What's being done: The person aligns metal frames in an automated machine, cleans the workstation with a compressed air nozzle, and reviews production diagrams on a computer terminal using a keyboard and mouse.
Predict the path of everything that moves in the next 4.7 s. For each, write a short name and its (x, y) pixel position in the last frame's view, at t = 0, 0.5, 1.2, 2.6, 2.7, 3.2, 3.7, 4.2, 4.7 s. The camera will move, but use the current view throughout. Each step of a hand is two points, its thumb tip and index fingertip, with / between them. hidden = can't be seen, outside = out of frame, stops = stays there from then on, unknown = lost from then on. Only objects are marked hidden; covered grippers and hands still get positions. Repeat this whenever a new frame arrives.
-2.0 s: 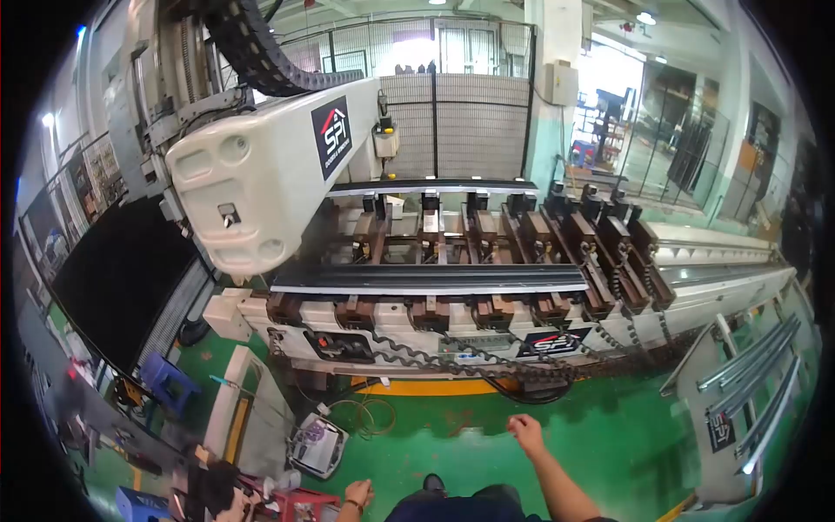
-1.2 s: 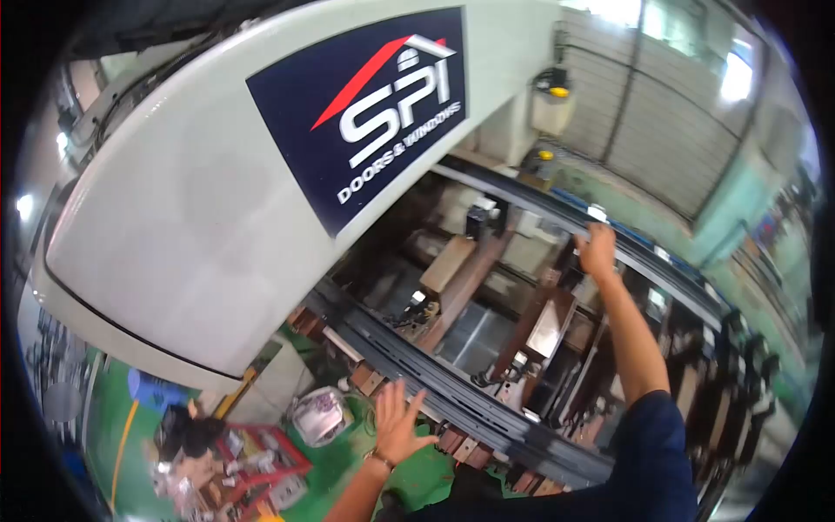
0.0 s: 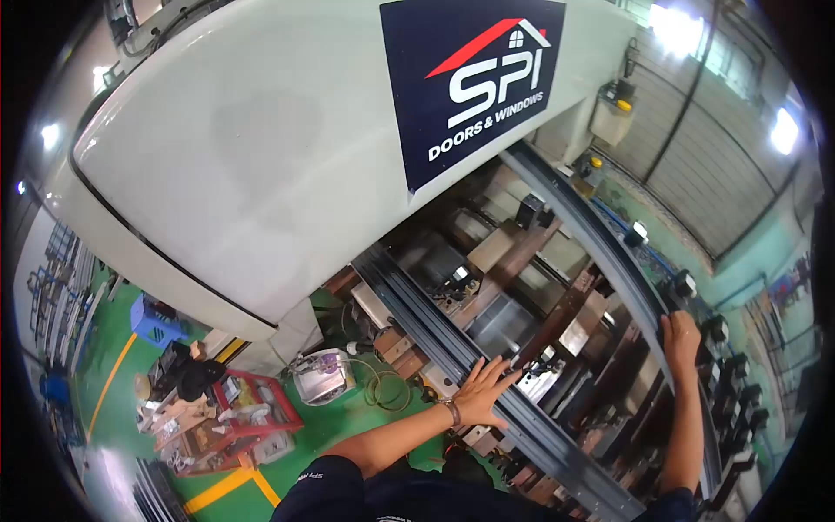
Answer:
long metal profile with white film marked 17-1390: (648, 307) (499, 413) (471, 401) (540, 402) stops
teal compressed air gun with long nozzle: hidden hidden hidden (235, 281) (230, 280) (272, 416) outside outside (340, 469)
left hand: (504, 424)/(519, 371) (448, 414)/(454, 374) (435, 400)/(431, 367) (242, 293)/(238, 294) (238, 294)/(234, 294) (272, 437)/(279, 416) outside (309, 493)/(326, 484) (309, 459)/(323, 450)
right hand: (665, 319)/(672, 325) (531, 455)/(543, 462) (495, 437)/(518, 421) (369, 484)/(392, 475) (364, 472)/(384, 466) (254, 446)/(275, 424) outside outside (326, 477)/(329, 488)

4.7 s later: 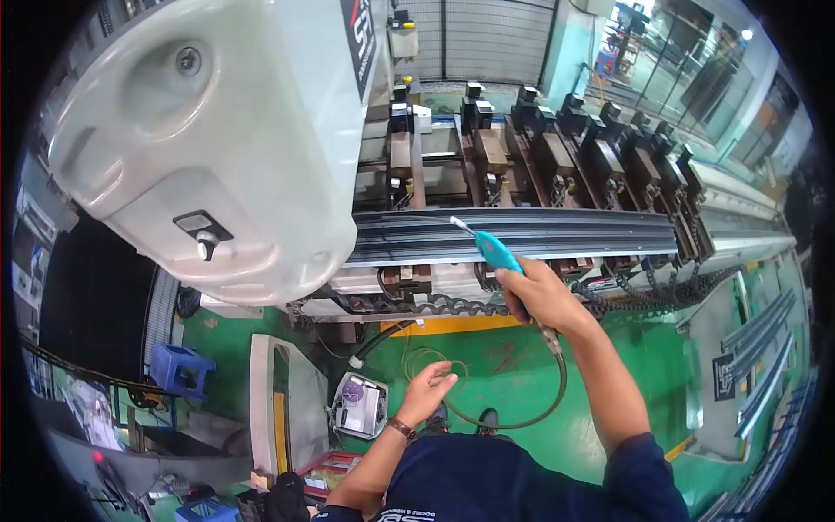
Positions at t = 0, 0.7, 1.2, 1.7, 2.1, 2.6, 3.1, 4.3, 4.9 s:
teal compressed air gun with long nozzle: (497, 254) (661, 325) (681, 268) (697, 281) (717, 271) (683, 278) (524, 270) (336, 436) (230, 407)
left hand: (453, 377)/(450, 365) (458, 319)/(443, 296) (517, 261)/(505, 222) (531, 264)/(525, 215) (534, 262)/(524, 217) (498, 379)/(482, 363) (524, 372)/(508, 354) (341, 441)/(339, 440) (248, 405)/(258, 413)
right hand: (498, 273)/(507, 291) (651, 337)/(653, 333) (678, 285)/(678, 285) (698, 293)/(699, 295) (711, 280)/(711, 285) (691, 296)/(677, 289) (535, 290)/(526, 289) (413, 389)/(417, 374) (458, 376)/(469, 373)

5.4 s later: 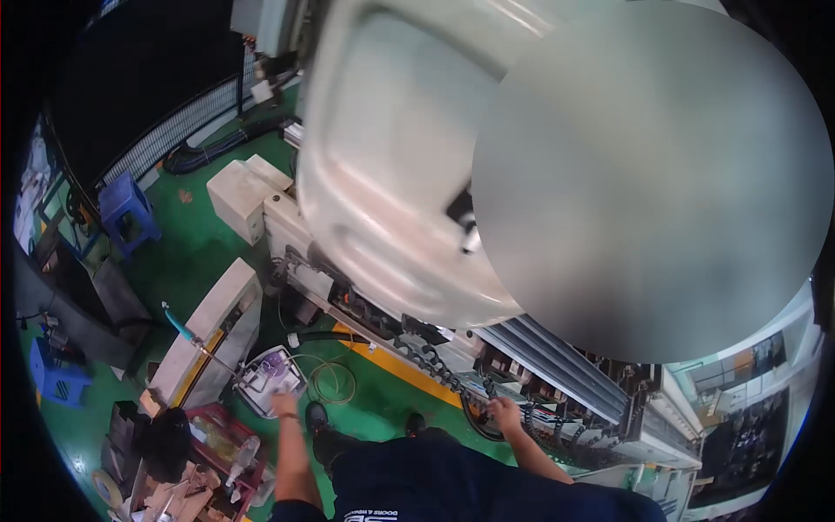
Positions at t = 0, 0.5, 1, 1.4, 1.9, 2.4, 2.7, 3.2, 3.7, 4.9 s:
long metal profile with white film marked 17-1390: (545, 369) (522, 348) (529, 362) (531, 354) (527, 353) (540, 379) (529, 441) outside outside hidden
long dark metal profile with narrow white strip: (558, 354) (504, 327) (512, 335) (515, 330) (510, 322) (511, 341) (490, 387) outside outside hidden
left hand: (288, 383)/(281, 388) (542, 372)/(535, 373) (556, 372)/(537, 380) (557, 362)/(540, 375) (554, 360)/(531, 367) (559, 385)/(547, 385) (551, 434)/(540, 428) outside outside unknown
right hand: (494, 401)/(491, 398) (572, 351)/(572, 347) (569, 358)/(571, 354) (571, 365)/(573, 362) (572, 352)/(573, 346) (575, 373)/(576, 375) (564, 416)/(558, 422) outside outside unknown

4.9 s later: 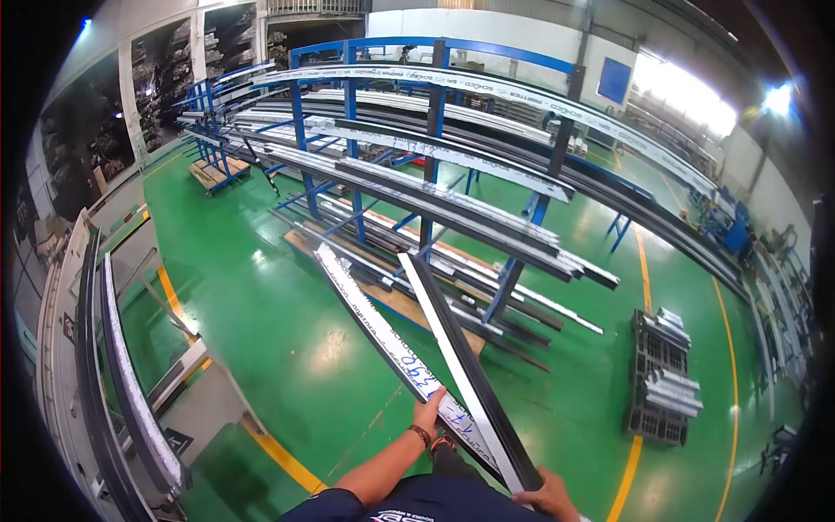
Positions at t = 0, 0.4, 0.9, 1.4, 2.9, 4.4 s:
long metal profile with white film marked 17-1390: (424, 381) (431, 278) (431, 225) (426, 215) (429, 260) (429, 260)
long dark metal profile with narrow white strip: (476, 391) (472, 272) (420, 215) (414, 210) (418, 185) (420, 274)
left hand: (444, 388)/(443, 391) (443, 278)/(444, 286) (415, 208)/(416, 217) (411, 198)/(407, 208) (404, 214)/(402, 220) (427, 166)/(426, 170)
right hand: (513, 496)/(528, 475) (527, 345)/(535, 334) (474, 254)/(483, 249) (454, 229)/(464, 233) (445, 201)/(450, 191) (472, 164)/(479, 154)

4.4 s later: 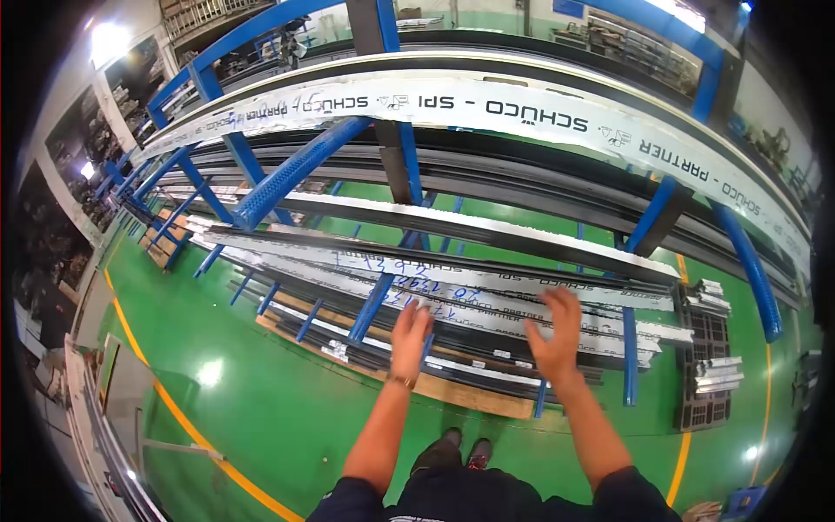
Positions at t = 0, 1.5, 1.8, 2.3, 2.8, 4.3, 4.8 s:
black metal profile with white edge strip: (470, 227) (447, 216) (433, 215) (425, 216) (428, 228) (476, 218) (476, 218)
black metal profile with white film marked 7-1392: (463, 274) (463, 274) (412, 248) (400, 249) (402, 256) (723, 370) (723, 370)
left hand: (423, 312)/(419, 302) (438, 251)/(438, 265) (439, 247)/(440, 258) (429, 250)/(436, 259) (433, 273)/(434, 266) (475, 297)/(488, 299) (499, 394)/(502, 397)
right hand: (528, 324)/(542, 297) (493, 213)/(508, 223) (483, 238)/(504, 227) (485, 246)/(499, 234) (464, 249)/(473, 225) (514, 337)/(516, 332) (516, 424)/(514, 428)

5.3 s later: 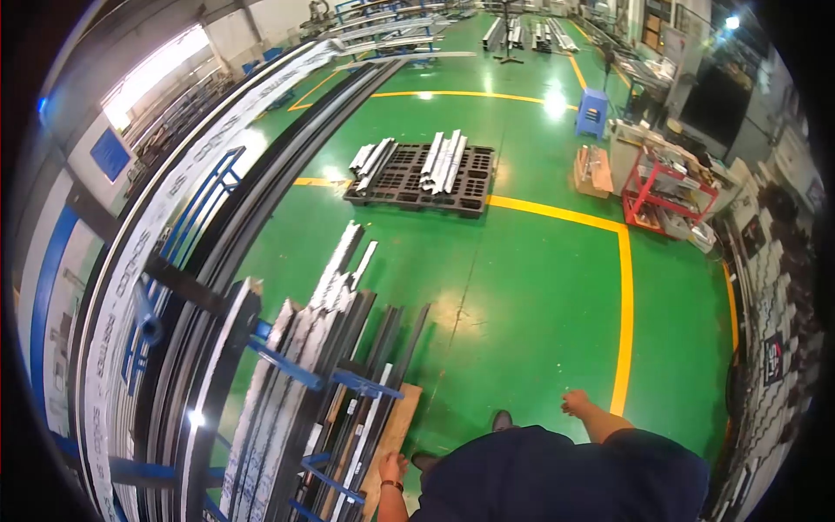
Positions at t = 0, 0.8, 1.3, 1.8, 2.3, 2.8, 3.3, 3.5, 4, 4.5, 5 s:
long metal profile with white film marked 17-1390: (290, 405) (290, 405) (290, 405) (290, 405) (290, 405) (290, 405) (290, 405) (290, 405) (290, 405) (270, 470) (272, 478)
left hand: (397, 451)/(398, 452) (462, 340)/(459, 348) (477, 241)/(474, 252) (518, 282)/(522, 296) (542, 305)/(541, 315) (539, 362)/(538, 370) (531, 452)/(529, 454) (488, 466)/(488, 467) (362, 483)/(366, 483) (282, 475)/(291, 475) (265, 501)/(286, 506)
right hand: (558, 396)/(559, 400) (574, 348)/(572, 353) (597, 275)/(594, 282) (604, 220)/(603, 227) (569, 197)/(570, 201) (575, 267)/(575, 271) (515, 320)/(504, 314) (447, 329)/(435, 321) (322, 315)/(332, 306) (316, 323)/(332, 310) (330, 322)/(337, 316)

